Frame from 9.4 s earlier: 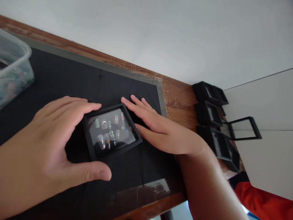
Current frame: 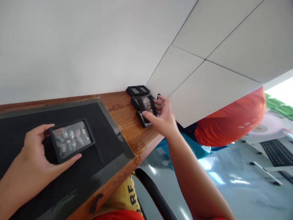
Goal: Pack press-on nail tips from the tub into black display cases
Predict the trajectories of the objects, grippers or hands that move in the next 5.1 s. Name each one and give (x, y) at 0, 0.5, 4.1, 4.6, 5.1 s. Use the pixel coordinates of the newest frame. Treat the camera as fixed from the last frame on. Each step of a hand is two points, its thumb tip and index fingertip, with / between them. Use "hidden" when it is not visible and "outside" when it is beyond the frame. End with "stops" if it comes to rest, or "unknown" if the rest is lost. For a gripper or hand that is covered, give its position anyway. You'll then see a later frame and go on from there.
black display case filled with nail tips: (71, 141) (57, 149) hidden hidden hidden
black display case filled with nail tips: (147, 107) (71, 142) hidden hidden hidden
left hand: (76, 150)/(51, 123) (79, 156)/(65, 128) outside outside unknown
right hand: (142, 112)/(155, 96) (81, 160)/(62, 120) unknown

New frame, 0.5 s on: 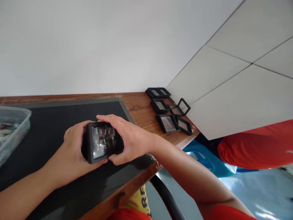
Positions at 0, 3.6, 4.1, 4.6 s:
black display case filled with nail tips: (87, 144) outside stops
left hand: (103, 154)/(93, 125) outside (3, 139)/outside unknown

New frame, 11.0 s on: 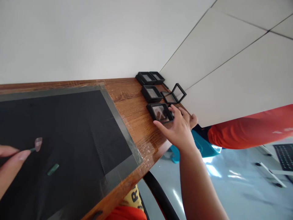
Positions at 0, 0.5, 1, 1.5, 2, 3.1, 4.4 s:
empty black display case: (160, 113) (166, 112) (73, 110) (67, 108) (40, 127) (53, 133) (5, 143)
right hand: (155, 120)/(169, 106) (160, 117)/(177, 103) (69, 124)/(72, 88) (68, 121)/(63, 89) (46, 131)/(45, 94) (50, 134)/(41, 133) (14, 187)/(4, 149)

